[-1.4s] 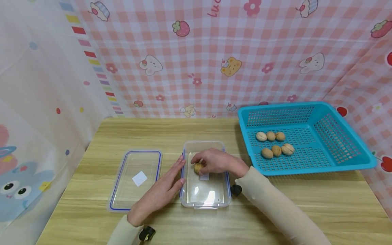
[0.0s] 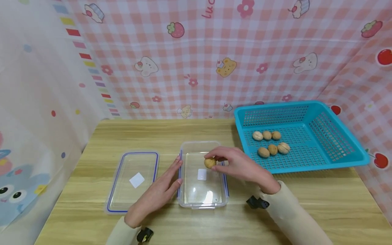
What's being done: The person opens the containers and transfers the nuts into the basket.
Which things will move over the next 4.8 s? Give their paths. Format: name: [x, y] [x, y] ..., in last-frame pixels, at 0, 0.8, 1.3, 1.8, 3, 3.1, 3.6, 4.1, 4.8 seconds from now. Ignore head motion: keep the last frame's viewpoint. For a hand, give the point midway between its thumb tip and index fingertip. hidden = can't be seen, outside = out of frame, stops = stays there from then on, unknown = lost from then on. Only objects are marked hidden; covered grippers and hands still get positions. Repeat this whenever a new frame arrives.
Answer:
golden brown walnut: [210, 163] [245, 150] [266, 143] [279, 140] [296, 141] [296, 141] [296, 144] [295, 145] [294, 147]
right hand: [207, 161] [241, 150] [261, 142] [273, 140] [288, 138] [288, 139] [289, 141] [288, 143] [291, 140]

